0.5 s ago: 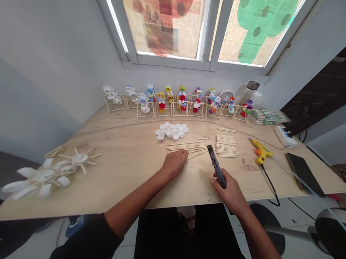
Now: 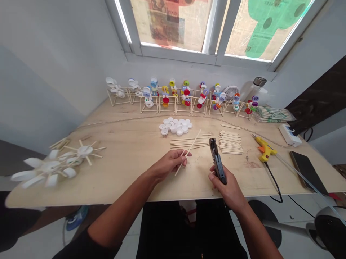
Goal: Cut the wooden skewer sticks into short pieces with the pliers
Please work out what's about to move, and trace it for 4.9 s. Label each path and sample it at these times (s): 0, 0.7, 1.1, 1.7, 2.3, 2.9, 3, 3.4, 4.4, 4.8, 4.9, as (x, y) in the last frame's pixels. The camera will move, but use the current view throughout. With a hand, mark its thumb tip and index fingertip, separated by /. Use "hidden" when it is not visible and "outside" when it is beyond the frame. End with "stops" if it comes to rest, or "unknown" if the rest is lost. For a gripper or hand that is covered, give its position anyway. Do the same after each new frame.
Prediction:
dark metal cutting pliers: (218, 161) (213, 167) (214, 168) (215, 168) (215, 170) (211, 175) (210, 177) (210, 181) (214, 177) stops
long wooden skewer: (188, 153) (173, 149) (174, 149) (175, 157) (173, 155) (184, 151) (189, 151) (202, 158) (201, 167) stops
left hand: (188, 158)/(190, 158) (181, 162)/(182, 164) (180, 165)/(182, 167) (182, 171)/(183, 171) (182, 171)/(183, 171) (185, 172)/(186, 178) (187, 175)/(188, 181) (189, 177)/(184, 188) (190, 177)/(186, 182) (187, 175)/(184, 180) (187, 175)/(184, 179)
right hand: (211, 175)/(211, 173) (207, 182)/(208, 178) (208, 184)/(209, 180) (209, 184)/(210, 180) (210, 185)/(211, 182) (209, 190)/(210, 185) (209, 192)/(211, 186) (209, 197)/(209, 190) (208, 194)/(208, 190) (206, 194)/(206, 192) (206, 194)/(206, 192)

